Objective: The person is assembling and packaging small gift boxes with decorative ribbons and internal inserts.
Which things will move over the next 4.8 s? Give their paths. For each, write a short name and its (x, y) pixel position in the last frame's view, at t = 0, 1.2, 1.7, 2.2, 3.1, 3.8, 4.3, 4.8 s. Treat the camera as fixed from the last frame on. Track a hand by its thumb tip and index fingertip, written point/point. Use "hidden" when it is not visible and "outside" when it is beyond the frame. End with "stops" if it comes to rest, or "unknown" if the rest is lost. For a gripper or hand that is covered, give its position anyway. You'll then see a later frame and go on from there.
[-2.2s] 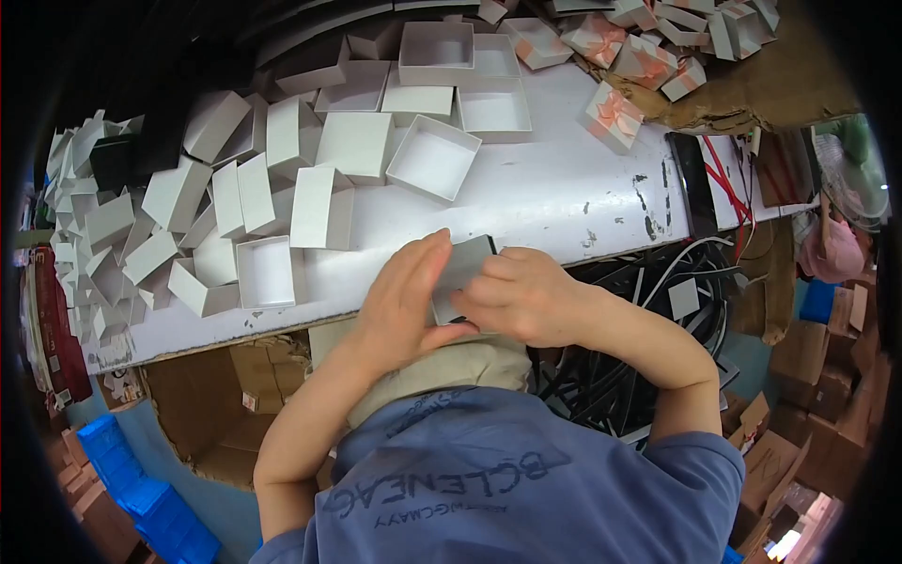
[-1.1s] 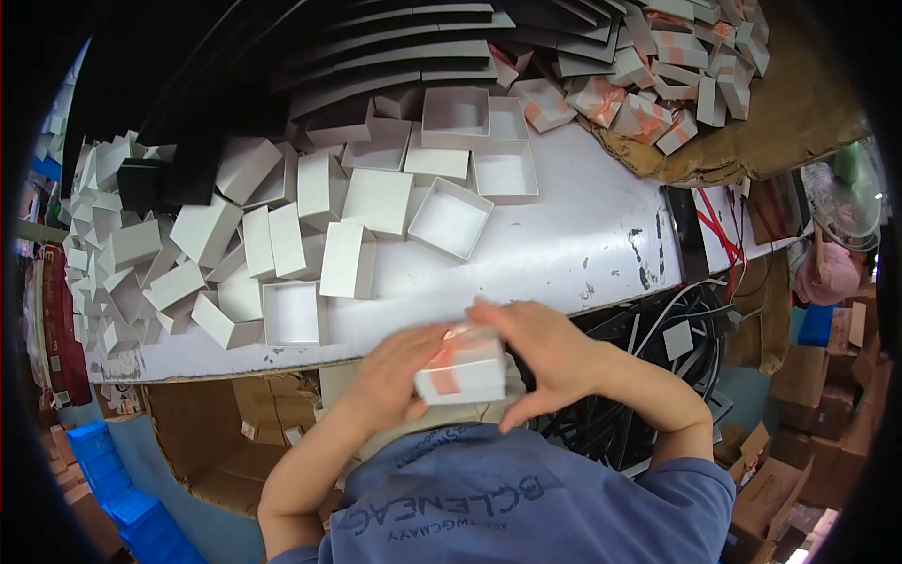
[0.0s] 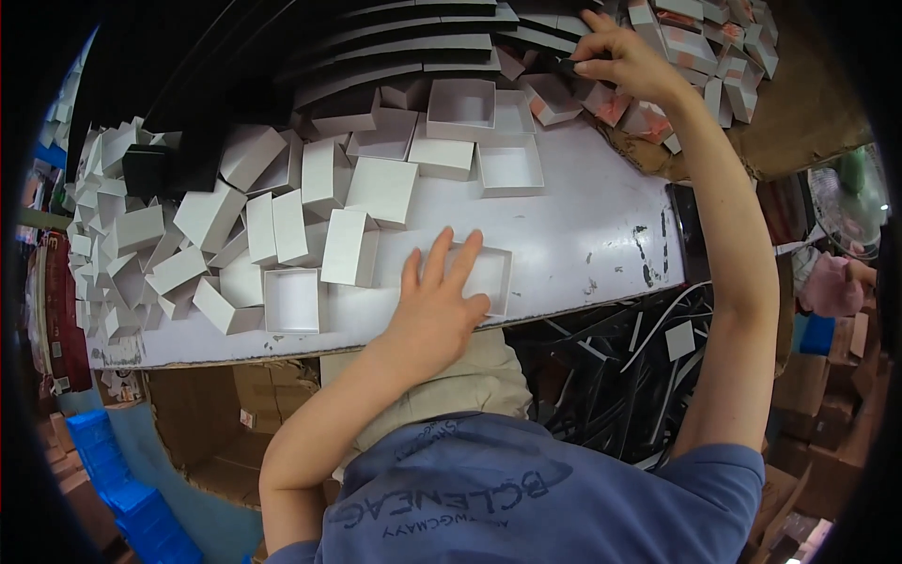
white box base: (478, 279) (445, 286) (479, 296) (471, 325) hidden hidden hidden hidden
grey foam insert: (567, 65) (451, 286) hidden hidden hidden hidden hidden hidden
white lid with pink bow: (551, 99) (576, 163) (483, 290) (466, 308) hidden hidden hidden hidden
white box base: (350, 248) (350, 248) (350, 248) (350, 248) (350, 248) hidden hidden (453, 294)
grey foam insert: hidden hidden hidden hidden hidden hidden (587, 147) (587, 182)
grey foam insert: hidden hidden hidden hidden hidden hidden (596, 168) (584, 227)
left hand: (467, 316)/(468, 307) (451, 335)/(463, 290) (468, 329)/(485, 261) (470, 344)/(464, 274) (242, 415)/(201, 391) (435, 184)/(468, 101) (383, 225)/(397, 137) (440, 337)/(429, 271)
right hand: (585, 69)/(580, 62) (611, 159)/(609, 146) (500, 286)/(499, 236) (488, 345)/(482, 273) (572, 62)/(558, 9) (577, 56)/(555, 14) (605, 174)/(594, 135) (606, 208)/(606, 187)

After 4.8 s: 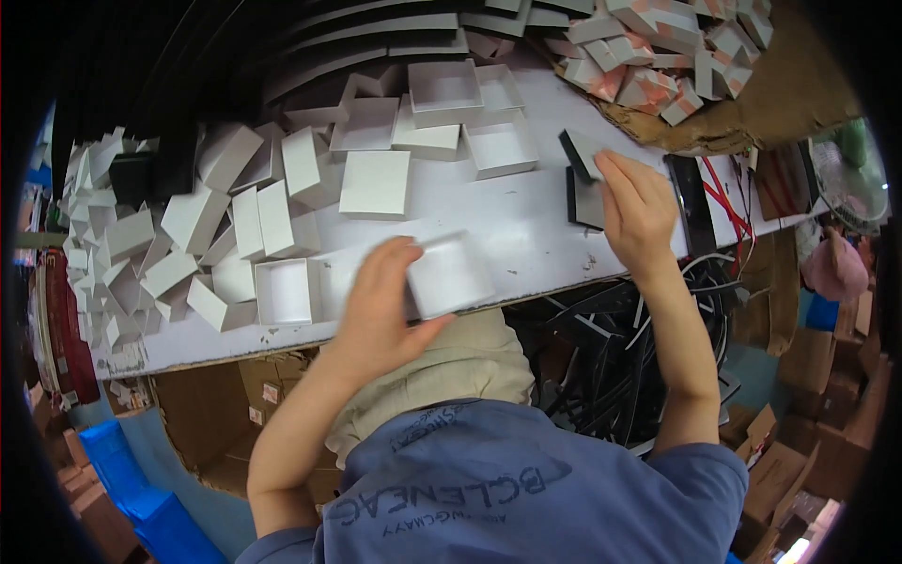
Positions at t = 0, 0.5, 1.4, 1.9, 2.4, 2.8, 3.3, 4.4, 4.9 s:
white box base: (447, 275) (434, 278) (418, 285) (335, 409) hidden hidden hidden hidden hidden
grey foam insert: (582, 154) (434, 275) hidden hidden hidden hidden hidden hidden hidden
white lid with pink bow: hidden hidden (426, 278) (321, 403) hidden hidden hidden hidden hidden
white box base: (286, 292) (286, 292) (286, 292) (286, 292) (292, 281) (393, 309) (422, 292) (430, 325) (252, 407)
grey foam insert: (586, 200) (586, 200) (586, 200) (586, 200) (586, 200) (576, 199) (420, 290) hidden hidden
white lid with pink bow: hidden hidden hidden hidden hidden hidden (504, 216) (435, 299) (248, 404)
left hand: (437, 320)/(420, 253) (446, 330)/(449, 278) (427, 310)/(416, 227) (340, 432)/(322, 393) (320, 321)/(305, 271) (384, 343)/(386, 324) (433, 346)/(443, 292) (418, 326)/(415, 277) (255, 423)/(207, 388)
right hand: (604, 181)/(602, 158) (555, 96)/(577, 61) (437, 313)/(457, 235) (533, 220)/(543, 155) (586, 50)/(606, 15) (591, 227)/(580, 193) (488, 225)/(488, 202) (469, 343)/(443, 273) (509, 59)/(507, 8)

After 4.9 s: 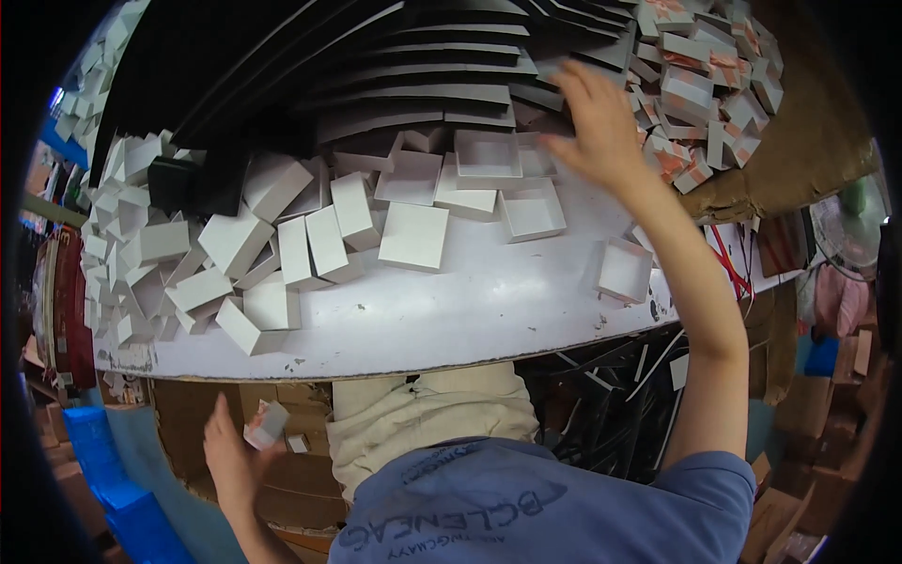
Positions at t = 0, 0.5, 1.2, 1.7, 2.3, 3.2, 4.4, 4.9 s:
white box base: (413, 235) (424, 214) (441, 269) (454, 311) (429, 327) (433, 345) hidden hidden
grey foam insert: hidden hidden (533, 222) (486, 270) (430, 319) hidden hidden hidden
white lid with pink bow: (624, 271) (624, 271) hidden hidden (624, 267) (438, 328) hidden hidden
grey foam insert: hidden hidden (517, 263) (518, 257) (519, 249) (519, 249) (425, 348) (410, 339)
white lid with pink bow: (643, 237) (643, 237) (643, 237) (643, 237) (643, 237) (643, 237) (643, 237) (639, 265)
left hand: (266, 441)/(224, 401) (453, 260)/(457, 213) (469, 277)/(478, 222) (465, 330)/(417, 260) (430, 360)/(450, 333) (444, 363)/(441, 294) (429, 390)/(381, 312) (414, 379)/(426, 345)
right hand: (548, 129)/(554, 82) (562, 105)/(559, 97) (545, 271)/(537, 227) (527, 281)/(499, 274) (604, 289)/(636, 250) (435, 348)/(440, 277) (457, 389)/(444, 374) (633, 268)/(644, 251)

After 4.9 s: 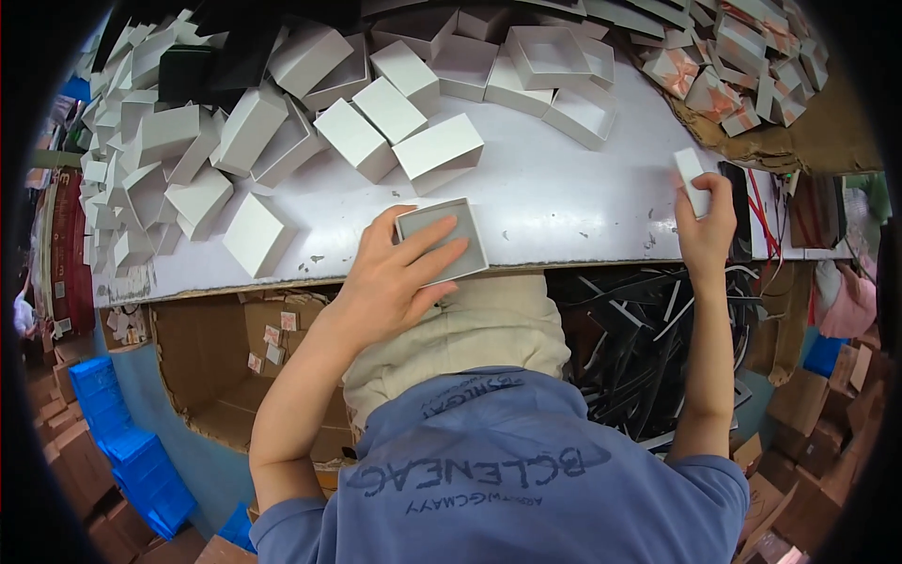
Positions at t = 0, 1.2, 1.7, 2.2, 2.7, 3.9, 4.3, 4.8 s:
white box base: (438, 152) (438, 152) (463, 164) (520, 226) (479, 222) (512, 258) (373, 345) hidden
grey foam insert: hidden hidden (612, 1) (526, 218) (482, 219) hidden hidden hidden
white lid with pink bow: hidden hidden hidden (584, 10) (626, 14) (515, 235) (370, 327) hidden
white box base: (257, 235) (257, 235) (257, 235) (257, 235) (257, 235) (257, 235) (257, 235) (313, 191)
left hand: (442, 288)/(459, 246) (273, 370)/(236, 352) (446, 214)/(440, 152) (503, 278)/(514, 208) (491, 276)/(496, 225) (472, 264)/(503, 203) (376, 368)/(358, 334) (338, 210)/(299, 180)
right hand: (680, 190)/(691, 174) (595, 21)/outside (622, 12)/(616, 0) (555, 222)/(541, 201) (613, 37)/(635, 12) (535, 283)/(518, 218) (551, 206)/(553, 158) (636, 30)/(630, 11)

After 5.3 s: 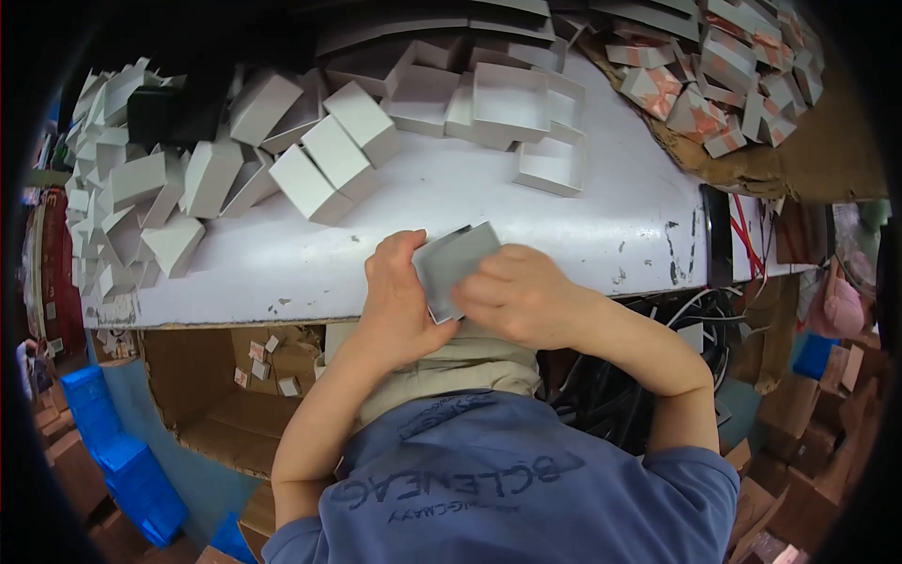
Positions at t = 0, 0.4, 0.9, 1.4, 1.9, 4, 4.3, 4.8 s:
white box base: (448, 279) (428, 286) (458, 282) (457, 321) (255, 373) hidden hidden hidden
grey foam insert: (459, 264) (428, 286) (445, 289) hidden hidden hidden hidden hidden
white lid with pink bow: (653, 90) (646, 92) (479, 240) (453, 300) (245, 368) hidden hidden hidden
white box base: (307, 185) (307, 185) (307, 185) (307, 185) (307, 185) (450, 287) (460, 313) hidden
white lid with pink bow: hidden hidden hidden hidden hidden (457, 280) (462, 302) hidden
left hand: (451, 309)/(422, 232) (431, 334)/(448, 297) (445, 317)/(444, 257) (426, 317)/(448, 272) (261, 393)/(211, 356) (458, 318)/(461, 226) (455, 332)/(467, 295) (263, 349)/(223, 305)
right hand: (483, 313)/(459, 296) (648, 110)/(661, 83) (499, 294)/(492, 222) (487, 336)/(469, 254) (608, 40)/(610, 5) (477, 270)/(493, 244) (475, 285)/(476, 257) (515, 35)/outside

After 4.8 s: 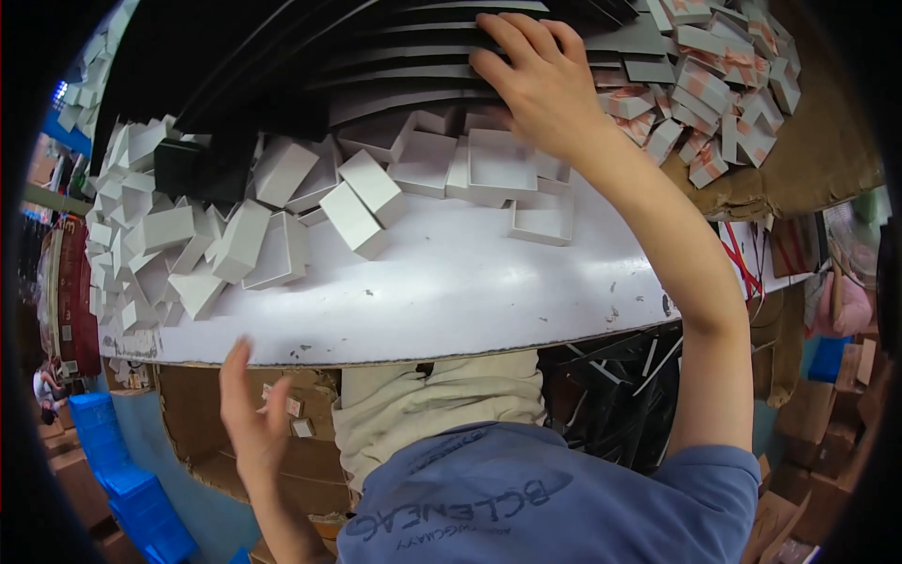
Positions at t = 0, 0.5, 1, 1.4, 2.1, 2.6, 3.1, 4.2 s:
white box base: (352, 220) (352, 220) (354, 231) (425, 288) (468, 306) (449, 315) (474, 325) (295, 407)
grey foam insert: hidden hidden hidden hidden (527, 283) (447, 313) hidden hidden
white lid with pink bow: hidden hidden hidden hidden hidden hidden (487, 293) (275, 411)
grey foam strip: hidden (500, 114) (614, 204) (609, 213) (601, 215) stops
left hand: (285, 386)/(247, 344) (395, 123)/(405, 81) (378, 258)/(362, 203) (423, 327)/(396, 292) (461, 343)/(438, 264) (448, 355)/(471, 328) (475, 361)/(454, 279) (299, 434)/(267, 404)
right hand: (503, 94)/(479, 59) (519, 111)/(521, 99) (613, 264)/(606, 225) (619, 218)/(620, 209) (564, 304)/(546, 288) (643, 132)/(662, 119) (487, 263)/(480, 261) (598, 197)/(614, 166)

